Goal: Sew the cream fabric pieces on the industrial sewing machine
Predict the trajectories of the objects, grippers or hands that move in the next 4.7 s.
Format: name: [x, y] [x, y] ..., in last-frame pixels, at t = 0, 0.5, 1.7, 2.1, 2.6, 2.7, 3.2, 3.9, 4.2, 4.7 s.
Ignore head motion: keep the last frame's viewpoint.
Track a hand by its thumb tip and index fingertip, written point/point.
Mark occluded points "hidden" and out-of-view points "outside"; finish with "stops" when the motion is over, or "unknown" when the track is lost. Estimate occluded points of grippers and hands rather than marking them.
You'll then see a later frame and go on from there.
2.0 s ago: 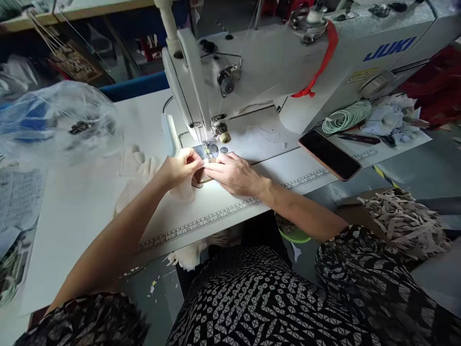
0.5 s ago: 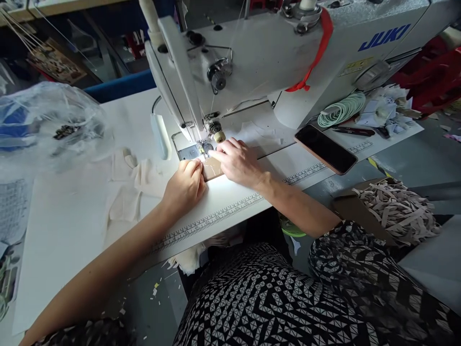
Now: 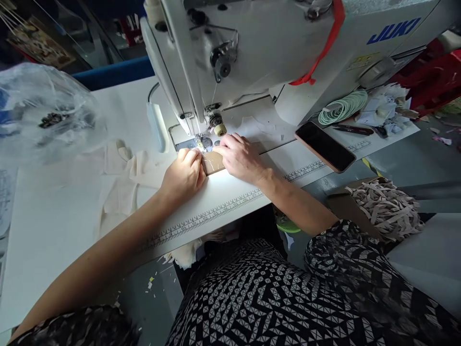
cream fabric piece: [133, 187] [134, 185] [135, 181] [151, 235] hidden hidden hidden hidden hidden hidden
narrow white fabric strip: hidden hidden hidden hidden hidden hidden hidden [255, 134] [249, 147] [194, 163]
left hand: [204, 167]/[208, 160] [204, 167]/[206, 162] [188, 152]/[192, 147] [152, 204]/[146, 209] unknown
right hand: [226, 153]/[216, 156] [214, 135]/[215, 141] [213, 145]/[215, 147] [195, 241]/[195, 231] unknown

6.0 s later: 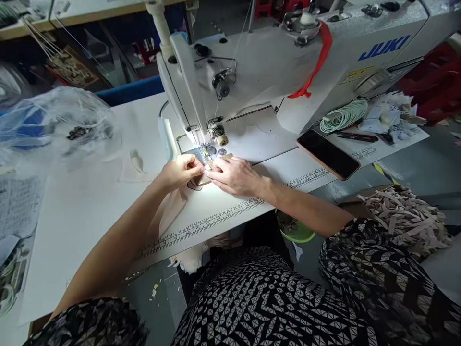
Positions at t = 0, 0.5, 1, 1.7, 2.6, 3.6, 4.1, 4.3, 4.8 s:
cream fabric piece: hidden [171, 204] [167, 205] [168, 187] [168, 181] [167, 180] [165, 201] [170, 206] [160, 221]
narrow white fabric strip: [206, 171] [208, 169] [208, 169] [212, 159] [213, 155] [212, 149] [195, 157] [189, 168] [199, 181]
right hand: [212, 178]/[212, 176] [217, 173]/[217, 175] [212, 175]/[213, 175] [219, 165]/[219, 169] unknown

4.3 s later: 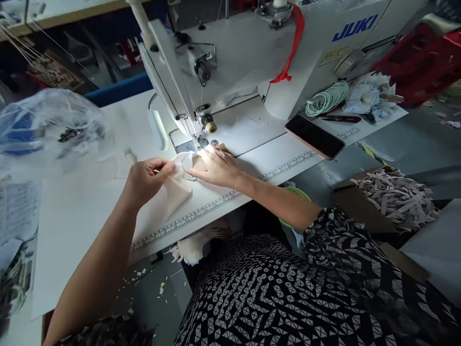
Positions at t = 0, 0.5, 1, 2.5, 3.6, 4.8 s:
cream fabric piece: [167, 197] [159, 212] [149, 209] [147, 197] [149, 181] [144, 185]
narrow white fabric strip: [183, 160] [194, 173] [198, 168] [196, 168] [203, 155] [205, 148]
left hand: [173, 164]/[172, 173] [147, 194]/[142, 199] [136, 174]/[142, 176] [167, 161]/[166, 166] [195, 158]/[192, 161] [198, 163]/[202, 155]
right hand: [188, 170]/[199, 162] [200, 163]/[198, 166] [217, 155]/[216, 160] [208, 164]/[202, 170] [214, 159]/[205, 161] [219, 149]/[213, 154]

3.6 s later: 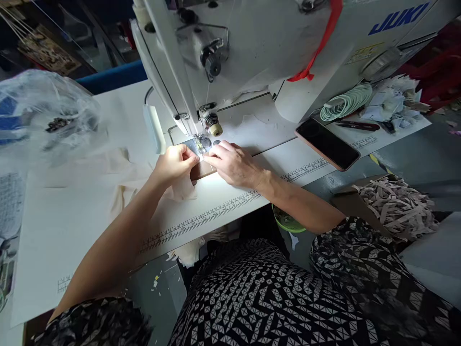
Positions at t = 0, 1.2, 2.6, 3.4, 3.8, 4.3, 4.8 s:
cream fabric piece: [144, 183] [138, 187] [134, 181] [153, 200] [198, 285] [193, 248] hidden
narrow white fabric strip: [204, 157] [207, 149] [209, 141] [184, 156] [146, 275] hidden hidden
left hand: [195, 159]/[192, 163] [199, 165]/[204, 157] [198, 164]/[205, 155] unknown
right hand: [216, 162]/[206, 163] [222, 151]/[215, 156] [208, 134]/[211, 143] [182, 210]/[175, 185] [222, 270]/[225, 271] [226, 231]/[229, 233] [258, 120]/[258, 118]

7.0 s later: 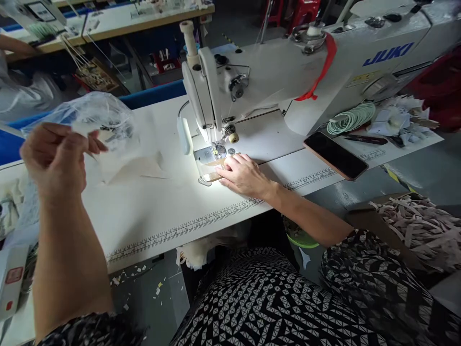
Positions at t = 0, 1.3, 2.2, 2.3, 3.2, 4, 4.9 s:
cream fabric piece: [112, 165] [185, 196] [188, 184] [187, 185] [184, 174] [182, 174] [183, 199]
narrow white fabric strip: [212, 176] [219, 166] [219, 163] [219, 164] [223, 156] [224, 148] [208, 155]
left hand: [94, 127]/[96, 139] [219, 169]/[210, 168] [216, 182]/[223, 171] [217, 181]/[223, 171] [216, 169]/[221, 160] [214, 168]/[220, 161] [199, 162]/[196, 168]
right hand: [219, 180]/[220, 173] [227, 171]/[229, 172] [223, 173]/[222, 169] [224, 172]/[222, 169] [233, 159]/[232, 162] [229, 142]/[232, 148] [221, 171]/[224, 173]

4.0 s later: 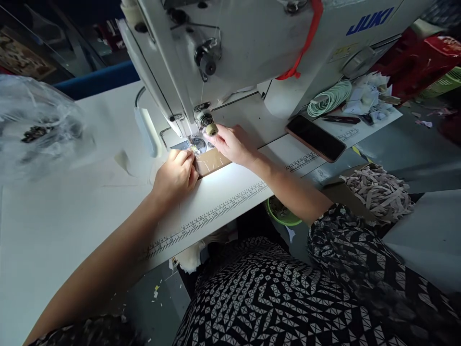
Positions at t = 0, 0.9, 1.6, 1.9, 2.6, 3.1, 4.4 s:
cream fabric piece: [155, 178] [162, 207] [144, 228] [139, 226] [137, 223] [135, 221] [142, 206]
narrow white fabric strip: [201, 142] [183, 152] [158, 190] [182, 179] [189, 176] [193, 173] [197, 164]
left hand: [193, 166]/[199, 157] [173, 162]/[171, 169] [136, 201]/[128, 204] [131, 207]/[126, 215] unknown
right hand: [205, 135]/[210, 141] [202, 168]/[205, 170] [172, 189]/[165, 177] [185, 177]/[186, 181] [205, 172]/[202, 171] [201, 172]/[203, 170] [208, 167]/[204, 168]

